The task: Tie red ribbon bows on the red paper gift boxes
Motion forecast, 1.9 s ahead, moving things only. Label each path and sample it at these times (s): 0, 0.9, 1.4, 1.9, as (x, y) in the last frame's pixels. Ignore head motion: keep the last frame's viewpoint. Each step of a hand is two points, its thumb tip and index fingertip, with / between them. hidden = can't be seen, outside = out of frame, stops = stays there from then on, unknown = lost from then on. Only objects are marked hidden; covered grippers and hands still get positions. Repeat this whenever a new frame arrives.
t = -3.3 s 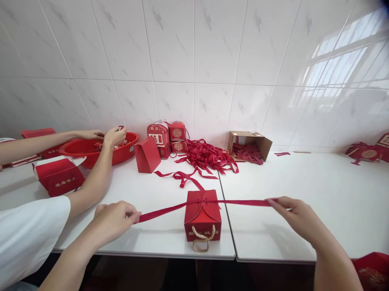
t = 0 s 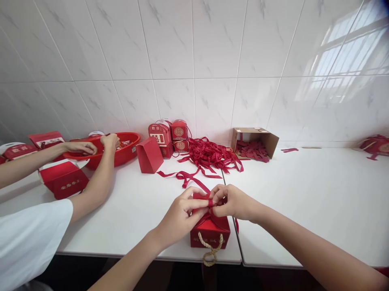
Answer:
red gift box with gold rope handles: (210, 226) (210, 226) (210, 226) (277, 171)
red satin ribbon: (210, 203) (205, 208) (203, 209) (279, 161)
left hand: (206, 208)/(217, 210) (190, 202)/(187, 211) (178, 191)/(183, 190) (182, 200)/(183, 191)
right hand: (215, 214)/(215, 214) (230, 206)/(232, 208) (220, 253)/(208, 186) (270, 167)/(287, 155)

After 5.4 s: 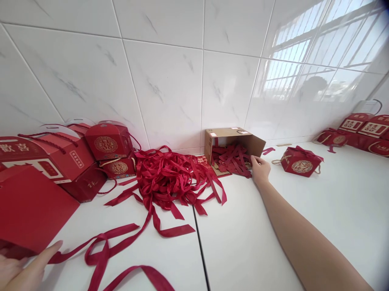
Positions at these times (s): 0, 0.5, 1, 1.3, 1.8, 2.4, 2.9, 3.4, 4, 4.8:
short red strap with gold pin: hidden (249, 165) (212, 156) (94, 214) hidden hidden hidden hidden hidden hidden
right hand: (250, 156)/(251, 157) (249, 159)/(251, 159) (220, 154)/(223, 158) (157, 192)/(159, 220) unknown

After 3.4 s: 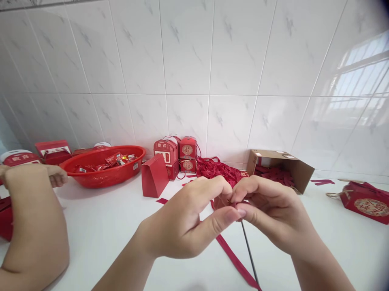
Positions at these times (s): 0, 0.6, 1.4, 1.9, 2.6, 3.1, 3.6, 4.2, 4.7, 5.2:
plain red wedge-shaped box: (155, 176) (155, 176) (155, 176) (155, 176) (167, 169) (226, 203) (228, 203) (232, 194) (239, 189) (246, 186)
short red strap with gold pin: (234, 205) (227, 200) (246, 212) (235, 209) (247, 218) (240, 220) (231, 210) (238, 194) (234, 186) (233, 175)
left hand: (236, 209)/(231, 217) (239, 201)/(225, 219) (249, 197)/(231, 221) (225, 186)/(219, 210) (161, 159)/(151, 149) (209, 174)/(206, 170) (216, 189)/(216, 186) (243, 202)/(220, 183) (224, 188)/(213, 158) (208, 187)/(211, 182)
right hand: (233, 211)/(235, 208) (231, 212)/(226, 203) (251, 209)/(238, 220) (247, 213)/(238, 218) (248, 210)/(245, 204) (244, 196)/(242, 203) (235, 191)/(231, 193) (237, 183)/(244, 173) (244, 181)/(255, 180) (264, 169)/(276, 170)

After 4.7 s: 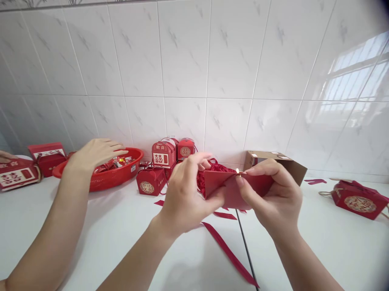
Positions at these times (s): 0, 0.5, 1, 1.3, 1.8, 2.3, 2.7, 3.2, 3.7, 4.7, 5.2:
plain red wedge-shaped box: (236, 189) (243, 185) (240, 189) (237, 191) (215, 205) (225, 199) (234, 197) (234, 195) (225, 188) (225, 195) (217, 208)
short red strap with gold pin: (231, 184) (230, 175) (216, 177) (224, 178) (198, 176) (208, 191) (211, 194) (210, 192) (222, 204) (215, 189) (216, 168)
left hand: (222, 187)/(212, 159) (207, 187)/(210, 181) (203, 197)/(206, 159) (205, 181)/(205, 182) (197, 166)/(202, 156) (213, 187)/(220, 184) (209, 189)/(224, 185) (212, 189)/(224, 186) (216, 197)/(228, 185) (220, 198)/(213, 173) (208, 172)/(195, 156)
right hand: (240, 180)/(250, 178) (258, 168)/(269, 169) (252, 171)/(260, 170) (250, 174)/(258, 171) (223, 203)/(227, 203) (227, 202)/(230, 200) (230, 199)/(233, 199) (233, 199)/(237, 198) (236, 197)/(240, 200) (229, 194)/(236, 196) (237, 190)/(235, 190)

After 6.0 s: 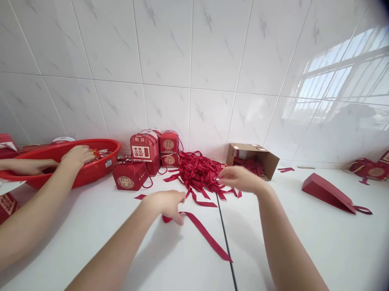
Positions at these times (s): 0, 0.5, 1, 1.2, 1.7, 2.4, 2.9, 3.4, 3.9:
red gift box with red cord handles: (130, 176) (130, 176) (125, 178) (132, 175) (154, 206) outside outside outside outside
red satin ribbon: (201, 226) (188, 182) (232, 155) (275, 162) (277, 214) (258, 278) (253, 278) outside outside
left hand: (183, 222)/(184, 206) (191, 184)/(189, 188) (150, 171)/(143, 164) (137, 168)/(122, 160) (154, 203)/(147, 188) (198, 262)/(197, 264) (193, 243)/(196, 216) (200, 241)/(199, 238) (209, 273)/(219, 273)

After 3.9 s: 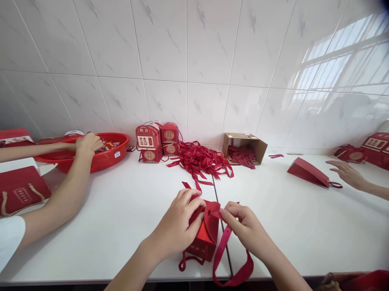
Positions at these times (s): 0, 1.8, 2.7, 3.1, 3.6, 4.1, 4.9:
red gift box with red cord handles: (204, 232) (194, 241) (203, 246) (204, 246) (206, 239) stops
red satin ribbon: (226, 247) (228, 267) (220, 241) (219, 239) (202, 224) (202, 220) (204, 220)
left hand: (201, 213)/(208, 213) (177, 210)/(178, 212) (183, 215)/(186, 215) (186, 211)/(187, 217) (176, 214)/(174, 225) (181, 210)/(183, 217) (178, 239)/(173, 270)
right hand: (220, 207)/(236, 227) (256, 223)/(249, 233) (187, 215)/(192, 229) (188, 213)/(191, 226) (219, 209)/(215, 211) (224, 223)/(223, 212) (231, 225)/(234, 252)

